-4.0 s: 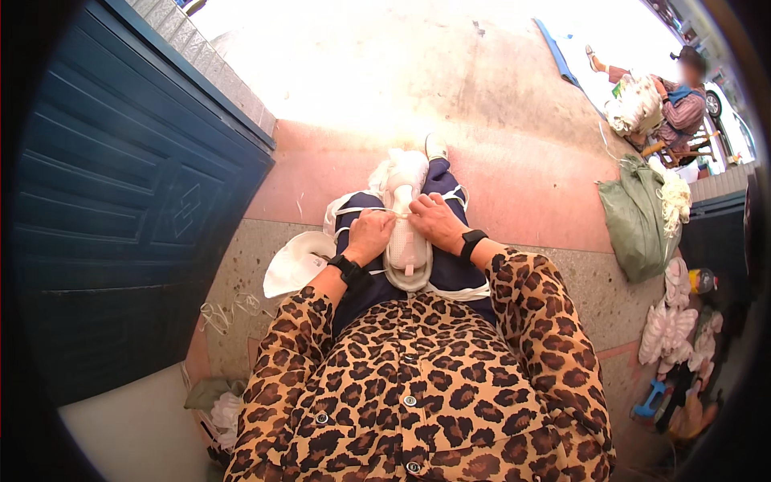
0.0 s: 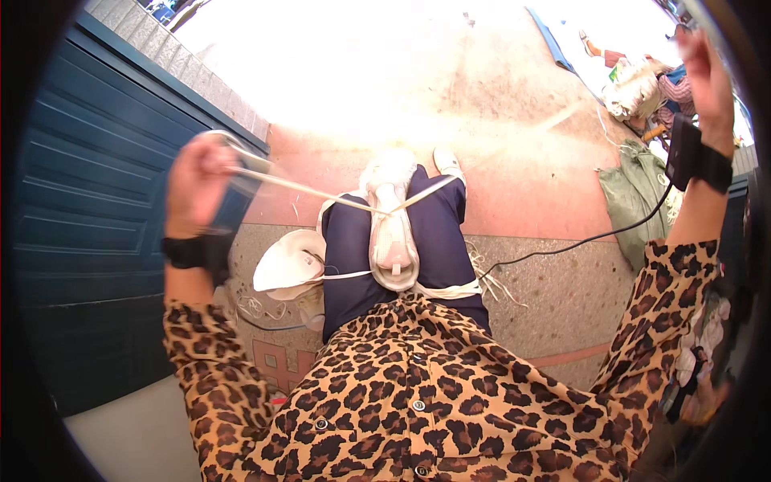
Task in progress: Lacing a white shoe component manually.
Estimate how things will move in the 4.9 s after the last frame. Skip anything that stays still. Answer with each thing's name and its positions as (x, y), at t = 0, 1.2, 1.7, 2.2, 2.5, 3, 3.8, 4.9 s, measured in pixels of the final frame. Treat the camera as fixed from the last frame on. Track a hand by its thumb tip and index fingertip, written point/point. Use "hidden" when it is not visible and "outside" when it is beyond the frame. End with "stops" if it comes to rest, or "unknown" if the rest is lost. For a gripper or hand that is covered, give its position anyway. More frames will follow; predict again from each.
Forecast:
white shoelace: (388, 213) (391, 218) (396, 216) (396, 219) (401, 217) (403, 201) (392, 221) (412, 201)
left hand: (208, 143)/(204, 158) (369, 230)/(370, 231) (375, 225)/(374, 226) (384, 230)/(378, 228) (392, 215)/(388, 213) (403, 197)/(398, 188) (377, 220)/(378, 194) (428, 229)/(426, 233)

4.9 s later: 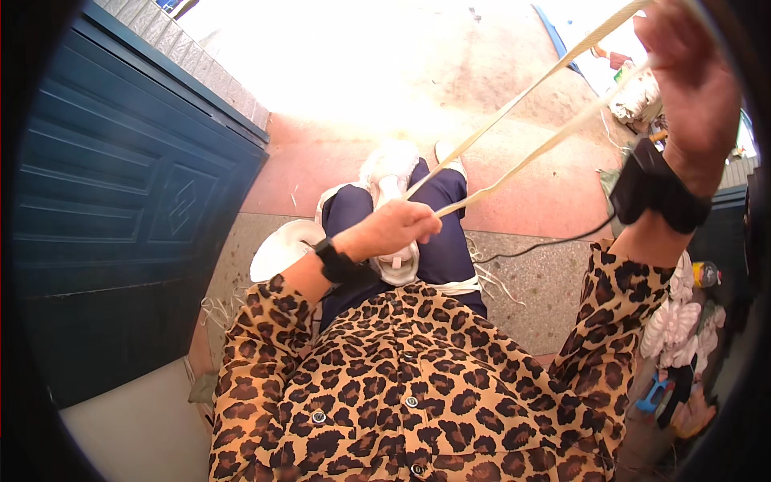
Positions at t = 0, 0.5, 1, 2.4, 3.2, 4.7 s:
white shoelace: (412, 195) (390, 208) (392, 216) (400, 217) (419, 221) (400, 224)
white shoe upper: (395, 247) (395, 247) (395, 230) stops
left hand: (428, 224)/(426, 228) (149, 153)/(155, 155) (369, 231)/(373, 230) (394, 212)/(384, 211) (416, 212)/(410, 206) (384, 216)/(385, 215)

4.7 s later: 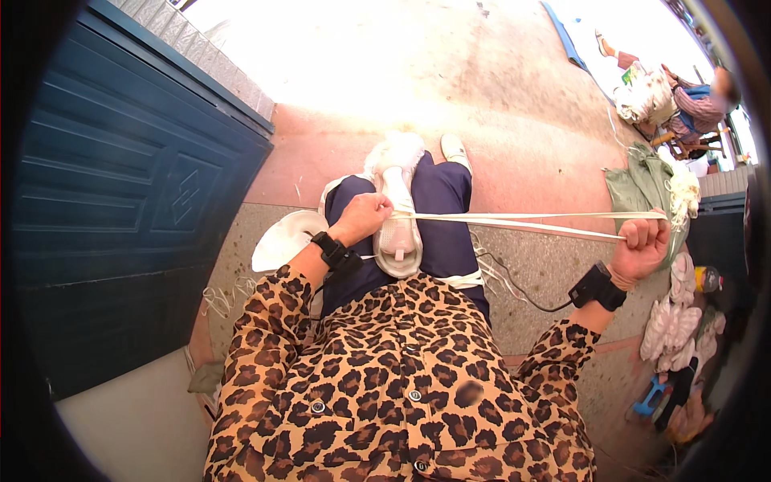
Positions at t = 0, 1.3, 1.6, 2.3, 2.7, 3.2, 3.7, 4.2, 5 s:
left hand: (387, 208)/(388, 207) (387, 211)/(386, 218) (388, 222)/(383, 225) (398, 220)/(398, 224) (403, 222)/(399, 224) (365, 88)/(368, 95) (248, 75)/(254, 75) (372, 209)/(374, 186) (245, 182)/(250, 184)
right hand: (667, 222)/(661, 236) (423, 230)/(430, 234) (426, 231)/(432, 235) (415, 228)/(412, 208) (410, 218)/(411, 201) (454, 183)/(443, 201) (412, 221)/(413, 224) (402, 220)/(405, 217) (456, 184)/(452, 193)

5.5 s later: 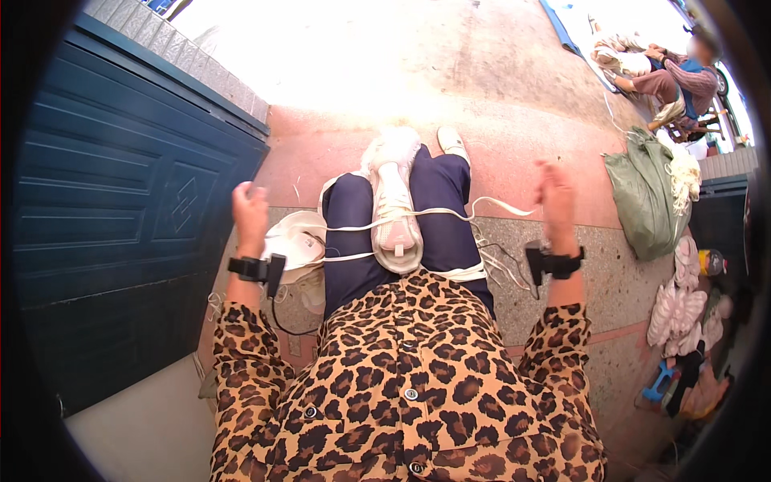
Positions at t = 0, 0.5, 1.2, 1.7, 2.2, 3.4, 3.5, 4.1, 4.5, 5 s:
white shoelace: (395, 216) (397, 215) (390, 212) (389, 214) (393, 214) (394, 216) (394, 216) (399, 211) (422, 203) (408, 191)
left hand: (262, 187)/(257, 184) (371, 229)/(370, 232) (368, 222)/(368, 220) (371, 222)/(371, 219) (364, 217)/(362, 218) (370, 226)/(368, 227) (370, 226)/(368, 227) (385, 231)/(378, 226) (421, 199)/(421, 180) (414, 171)/(407, 163)
right hand: (552, 170)/(540, 165) (423, 223)/(427, 229) (407, 216)/(404, 209) (414, 218)/(404, 210) (410, 203)/(410, 190) (421, 220)/(425, 222) (421, 219)/(425, 221) (422, 228)/(429, 226) (420, 227)/(416, 220) (410, 214)/(411, 213)

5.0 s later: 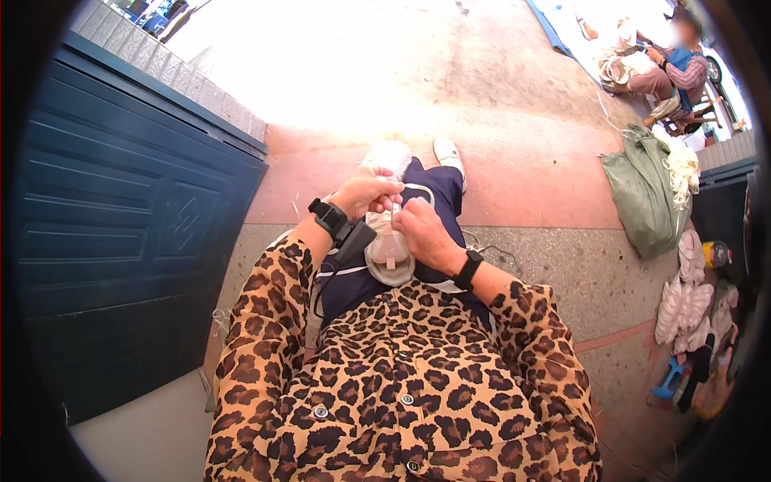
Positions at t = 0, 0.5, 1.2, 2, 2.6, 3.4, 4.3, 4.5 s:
white shoelace: (395, 206) (386, 225) (380, 226) (373, 222) (386, 230) stops
left hand: (400, 185)/(394, 178) (365, 213)/(367, 192) (361, 223)/(353, 205) (424, 250)/(426, 245) (244, 179)/(256, 181) (357, 252)/(360, 255) (373, 251)/(371, 252) (373, 252)/(367, 250)
right hand: (398, 229)/(399, 228) (572, 135)/(554, 124) (383, 244)/(382, 240) (434, 180)/(420, 193) (430, 237)/(425, 233) (423, 239)/(426, 241) (414, 247)/(418, 247) (415, 249)/(421, 244)

